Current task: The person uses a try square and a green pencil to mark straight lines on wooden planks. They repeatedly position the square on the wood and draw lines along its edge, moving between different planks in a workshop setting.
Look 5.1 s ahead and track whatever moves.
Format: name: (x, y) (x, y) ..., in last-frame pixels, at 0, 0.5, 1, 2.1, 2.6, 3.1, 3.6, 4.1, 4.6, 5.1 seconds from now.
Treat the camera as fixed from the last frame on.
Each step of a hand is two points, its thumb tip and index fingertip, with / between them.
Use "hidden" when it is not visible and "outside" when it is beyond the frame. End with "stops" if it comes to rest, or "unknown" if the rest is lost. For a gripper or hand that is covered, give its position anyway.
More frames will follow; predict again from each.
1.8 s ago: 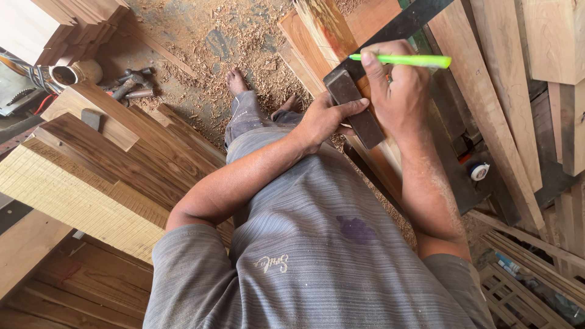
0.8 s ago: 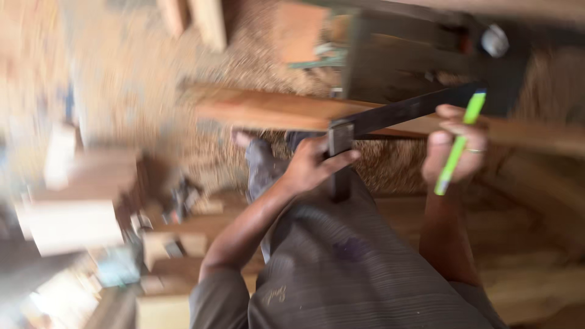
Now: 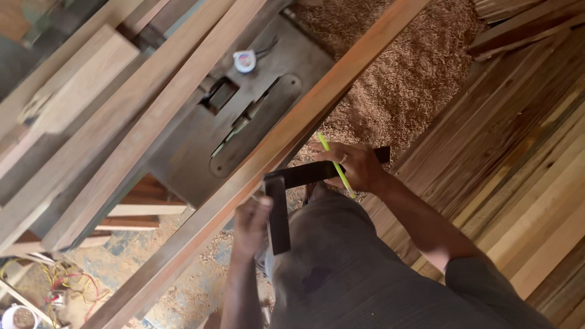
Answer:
black try square: (292, 176) (368, 91) (376, 34) (291, 43) (248, 137) (284, 222) (343, 280) (372, 284) (406, 279) (399, 271)
green pencil: (336, 165) (402, 123) (409, 62) (332, 30) (280, 99) (308, 149) (333, 194) (356, 234) (395, 243) (391, 231)
brown plank with rough end: (270, 155) (280, 146) (272, 142) hidden hidden (473, 327) (429, 231) (447, 222) (440, 264) (440, 264)
left hand: (264, 197)/(270, 203) (278, 156)/(258, 144) (270, 145)/(243, 129) unknown
right hand: (324, 178)/(322, 155) (377, 119)/(395, 102) (382, 68)/(397, 47) (323, 58)/(310, 41) (288, 122)/(269, 113) (305, 202)/(286, 209) (357, 249)/(344, 264) (368, 243)/(357, 256) (407, 248)/(394, 262) (402, 238)/(390, 251)

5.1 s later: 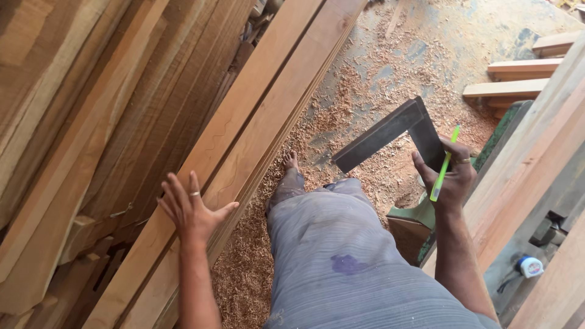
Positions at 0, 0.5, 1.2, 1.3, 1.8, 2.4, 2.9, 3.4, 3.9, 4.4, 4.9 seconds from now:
black try square: (409, 117) (421, 124) (427, 133) (428, 132) (443, 143) (519, 111) (531, 101) (536, 73) (539, 80) (453, 184) (408, 225)
green pencil: (445, 164) (447, 174) (452, 188) (453, 187) (458, 196) (518, 163) (516, 144) (510, 112) (501, 117) (418, 201) (368, 228)
thin light wooden strip: (219, 137) (219, 137) (229, 101) (228, 99) (195, 45) outside outside outside outside hidden hidden
left hand: (237, 205)/(192, 169) (222, 194)/(183, 164) (197, 178)/(168, 170) (198, 174)/(169, 166) (176, 89)/(121, 77) outside outside outside outside (523, 171)/(549, 179) (488, 218)/(523, 236)
right hand: (414, 154)/(439, 140) (419, 161)/(444, 153) (427, 171)/(455, 164) (427, 174)/(454, 166) (435, 179)/(463, 177) (503, 146)/(526, 147) (510, 122)/(531, 132) (501, 95)/(531, 109) (495, 98)/(523, 115) (426, 185)/(426, 205) (379, 220)/(374, 235)

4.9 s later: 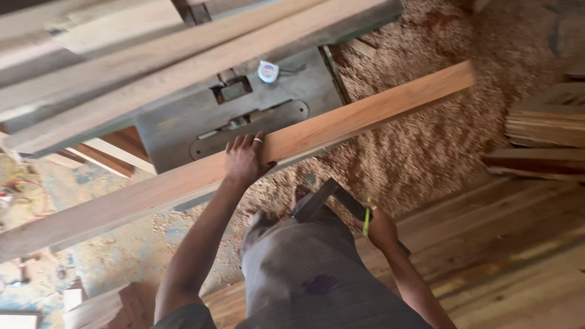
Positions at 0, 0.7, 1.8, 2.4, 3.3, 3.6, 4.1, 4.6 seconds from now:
black try square: (329, 189) (354, 178) (460, 156) (439, 170) (411, 147) (317, 161) (252, 169) (251, 158)
green pencil: (367, 221) (386, 214) (466, 199) (453, 203) (426, 191) (356, 198) (369, 171) (369, 136)
long reddish plank: (238, 163) outside (207, 151) (222, 164) (224, 173) (239, 164) (267, 153) (267, 153)
left hand: (276, 165)/(260, 129) (19, 163)/outside (130, 177)/(146, 160) (189, 177)/(203, 168) (216, 181)/(232, 197) (260, 193)/(254, 174) (241, 182)/(230, 172) (244, 167)/(228, 155)
right hand: (353, 221)/(363, 206) (372, 216)/(382, 208) (442, 181)/(462, 170) (430, 185)/(445, 173) (399, 176)/(410, 168) (336, 193)/(348, 180) (354, 166)/(347, 159) (354, 135)/(353, 139)

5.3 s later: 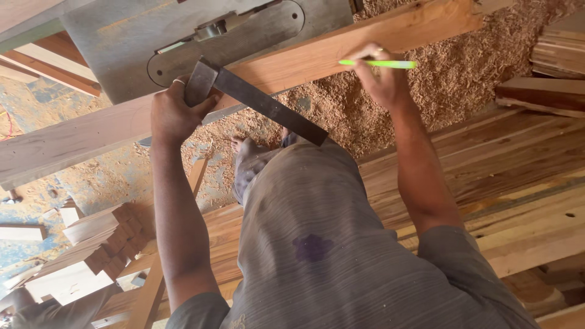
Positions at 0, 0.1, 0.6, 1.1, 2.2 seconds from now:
black try square: (229, 84) (226, 84) (224, 76) (349, 26) (392, 29)
green pencil: (378, 64) (407, 59) (452, 110) (461, 20) (461, 19)
long reddish plank: (247, 80) (247, 80) (247, 80) (295, 68) (314, 58)
left hand: (216, 95)/(195, 81) (215, 95)/(193, 81) (206, 95)/(184, 71) (325, 34)/(321, 3) (360, 32)/(342, 4)
right hand: (362, 54)/(359, 58) (388, 50)/(383, 54) (447, 92)/(443, 85) (435, 53)/(448, 9) (438, 43)/outside

